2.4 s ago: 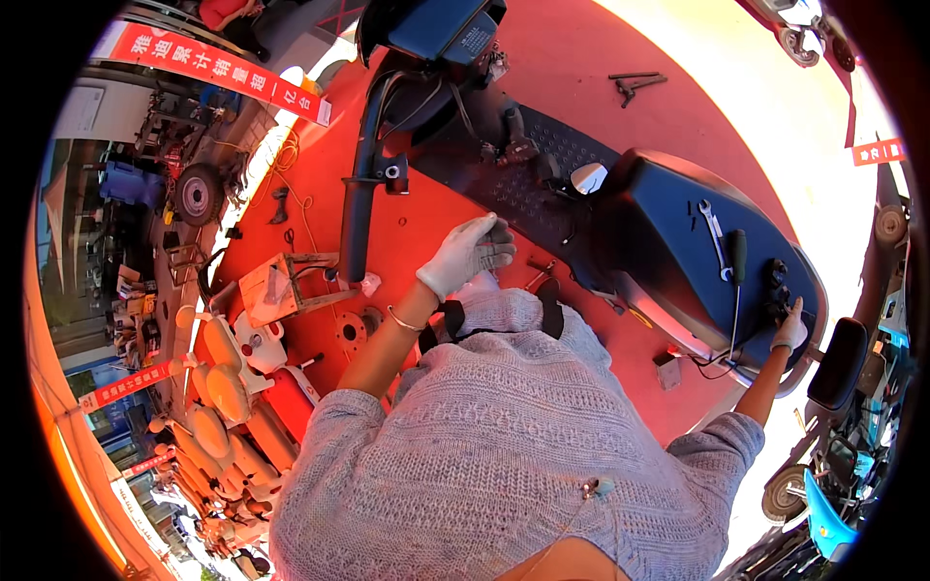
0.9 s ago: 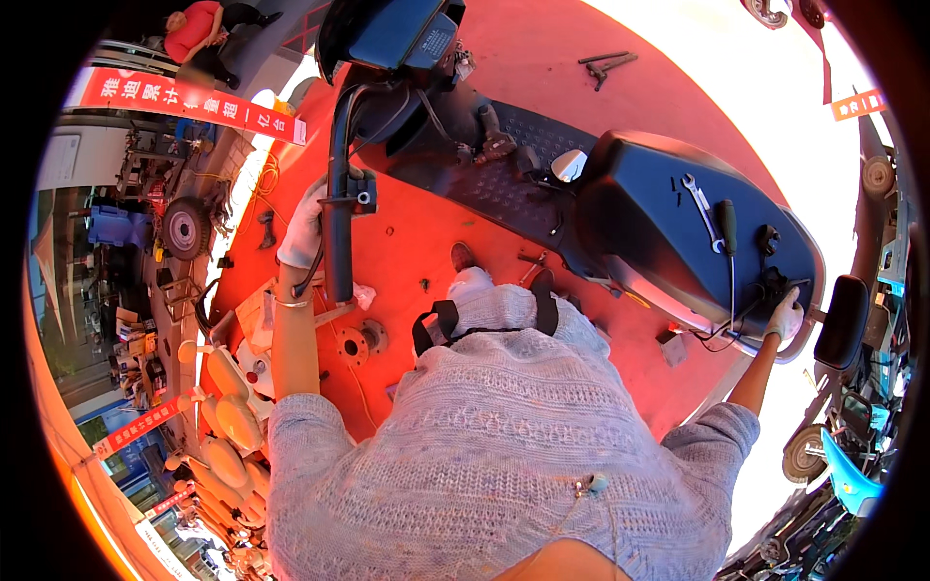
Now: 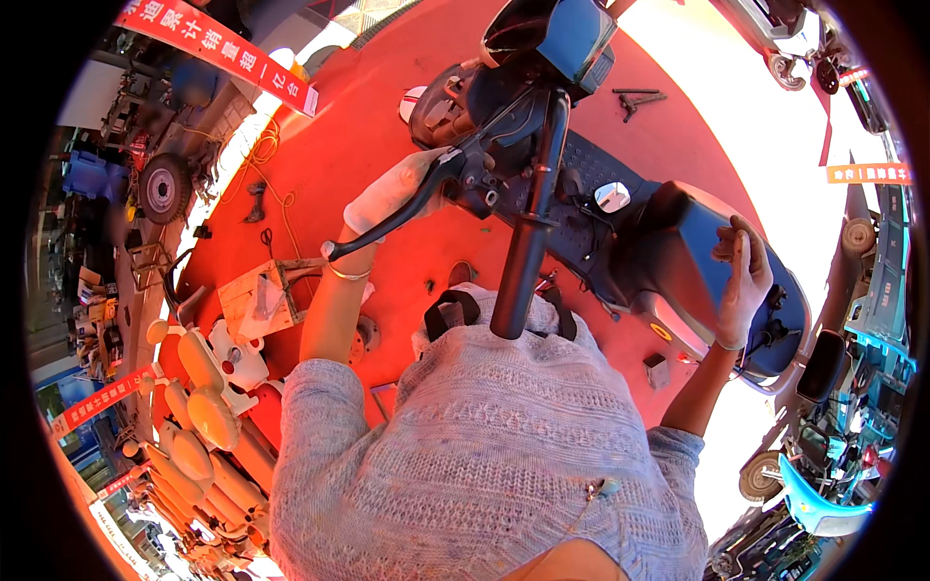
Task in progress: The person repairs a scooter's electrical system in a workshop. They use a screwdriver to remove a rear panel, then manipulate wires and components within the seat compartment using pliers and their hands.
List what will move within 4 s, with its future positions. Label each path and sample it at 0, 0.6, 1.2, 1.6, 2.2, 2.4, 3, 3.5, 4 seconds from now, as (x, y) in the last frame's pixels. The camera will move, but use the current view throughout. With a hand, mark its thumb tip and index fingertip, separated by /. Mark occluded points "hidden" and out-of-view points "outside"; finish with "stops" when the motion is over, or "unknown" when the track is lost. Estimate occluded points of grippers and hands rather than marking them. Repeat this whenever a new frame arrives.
black brake lever with master cylinder: (443, 177) (475, 202) (475, 205) (487, 197) (495, 187) (488, 201) (466, 192) (456, 203) (463, 214)
left hand: (427, 162)/(486, 148) (475, 196)/(483, 149) (465, 212)/(481, 160) (459, 199)/(473, 157) (463, 125)/(482, 113) (499, 133)/(513, 124) (487, 145)/(503, 153) (476, 153)/(487, 164) (493, 171)/(505, 175)
right hand: (745, 236)/(737, 218) (492, 205)/(522, 188) (464, 211)/(512, 174) (467, 146)/(503, 136) (473, 158)/(500, 148) (469, 166)/(499, 147) (462, 170)/(500, 158) (450, 185)/(489, 174) (471, 181)/(488, 189)

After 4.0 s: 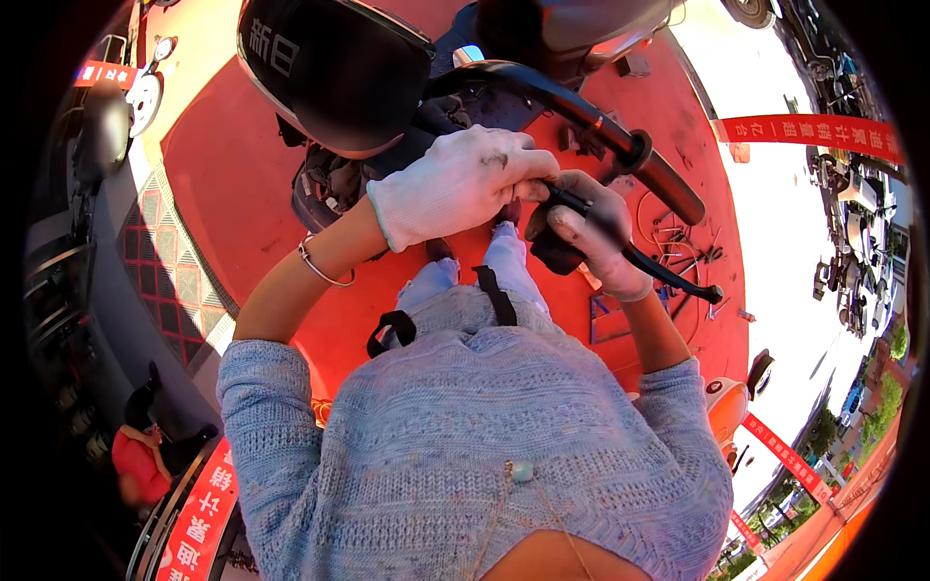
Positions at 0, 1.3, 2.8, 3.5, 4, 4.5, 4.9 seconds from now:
black brake lever with master cylinder: (596, 232) (545, 230) hidden hidden hidden hidden hidden
left hand: (533, 185)/(546, 174) (500, 172)/(520, 172) (598, 113)/(588, 109) outside outside outside outside
right hand: (558, 214)/(541, 196) (613, 254)/(631, 218) (767, 62)/(760, 61) outside outside outside outside

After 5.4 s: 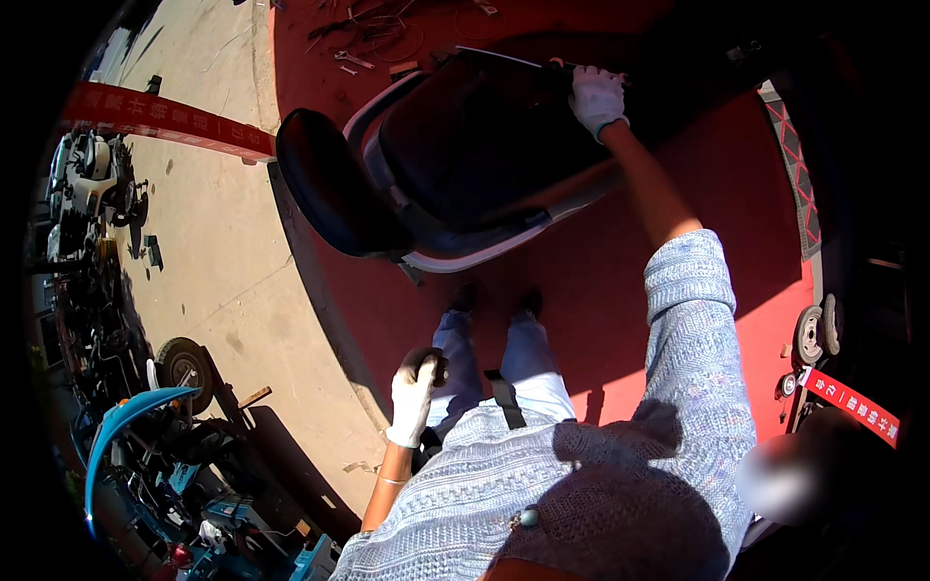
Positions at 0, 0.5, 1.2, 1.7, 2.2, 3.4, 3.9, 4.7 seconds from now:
long screwdriver with dark green handle: (545, 65) (603, 198) (430, 310) (443, 268) (457, 243) stops
left hand: (432, 357)/(439, 353) (464, 392)/(470, 385) (429, 320)/(428, 314) (438, 281)/(432, 273) (446, 260)/(438, 250) (442, 252)/(442, 252) (449, 256)/(450, 245) (437, 247)/(443, 245)
right hand: (578, 92)/(580, 76) (583, 254)/(592, 243) (458, 277)/(453, 281) (468, 236)/(463, 237) (480, 244)/(477, 243) (474, 226)/(470, 222) stops

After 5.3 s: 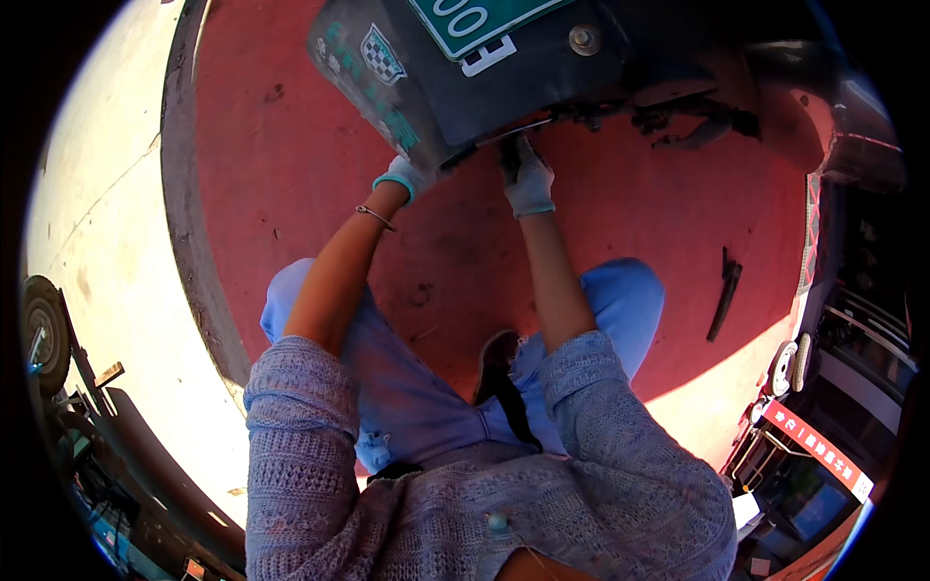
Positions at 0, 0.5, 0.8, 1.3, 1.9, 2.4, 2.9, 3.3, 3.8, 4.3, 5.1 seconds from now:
left hand: (433, 135)/(449, 128) (432, 158)/(445, 146) (430, 155)/(439, 148) (439, 154)/(438, 155) (445, 153)/(443, 155) (444, 153)/(442, 155) (445, 152)/(444, 154) (451, 147)/(451, 150) (449, 150)/(448, 153) stops
right hand: (522, 132)/(518, 128) (520, 123)/(515, 112) (515, 129)/(510, 119) (517, 130)/(515, 125) (517, 119)/(511, 111) (517, 118)/(511, 114) stops

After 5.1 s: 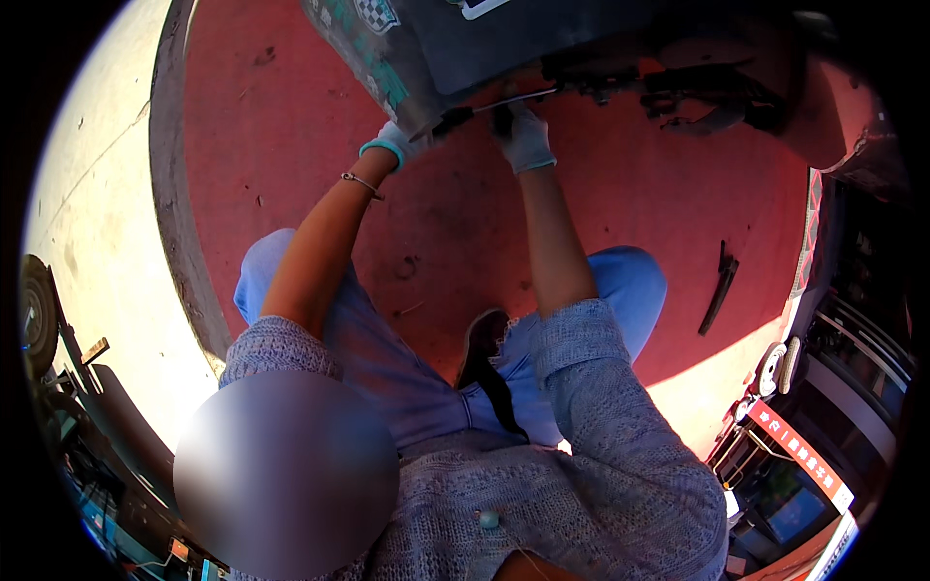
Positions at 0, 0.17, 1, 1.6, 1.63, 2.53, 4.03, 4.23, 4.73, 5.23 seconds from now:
long screwdriver with dark green handle: (478, 109) (485, 109) (485, 110) (482, 110) (481, 110) (486, 111) (404, 196) (352, 242) hidden hidden
left hand: (446, 125)/(442, 121) (451, 125)/(445, 122) (446, 128)/(441, 122) (447, 130)/(442, 123) (447, 130)/(442, 123) (439, 131)/(441, 119) (401, 217)/(387, 206) (372, 266)/(357, 261) unknown
right hand: (518, 96)/(509, 88) (522, 98)/(511, 89) (522, 99)/(509, 92) (520, 97)/(508, 89) (520, 98)/(509, 90) (573, 86)/(569, 81) (580, 169)/(583, 178) (540, 205)/(550, 210) (363, 555)/(386, 513) unknown

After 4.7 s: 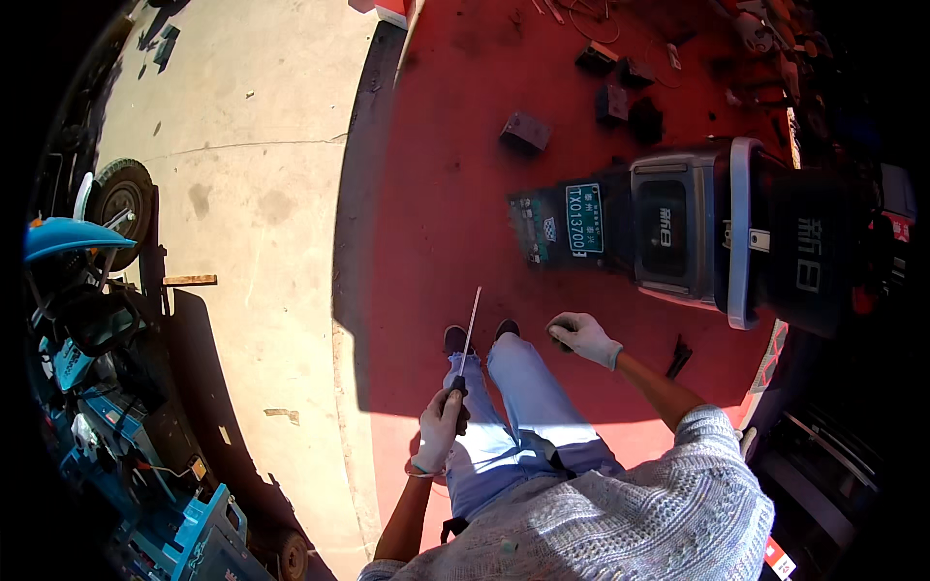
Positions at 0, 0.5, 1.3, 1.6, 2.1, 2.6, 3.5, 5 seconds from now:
long screwdriver with dark green handle: (464, 366) (431, 50) (789, 47) (828, 244) (786, 268) (799, 252) (821, 236) (821, 236)
left hand: (455, 392)/(465, 395) (394, 86)/(408, 117) (742, 4)/(758, 17) outside outside (784, 47)/(778, 48) (879, 200)/(870, 200) (874, 202)/(875, 206)
right hand: (554, 329)/(550, 333) (586, 152)/(574, 157) (767, 30)/(763, 32) (822, 225)/(808, 221) (782, 256)/(773, 268) (799, 252)/(791, 262) (882, 198)/(881, 204) (872, 188)/(867, 193)

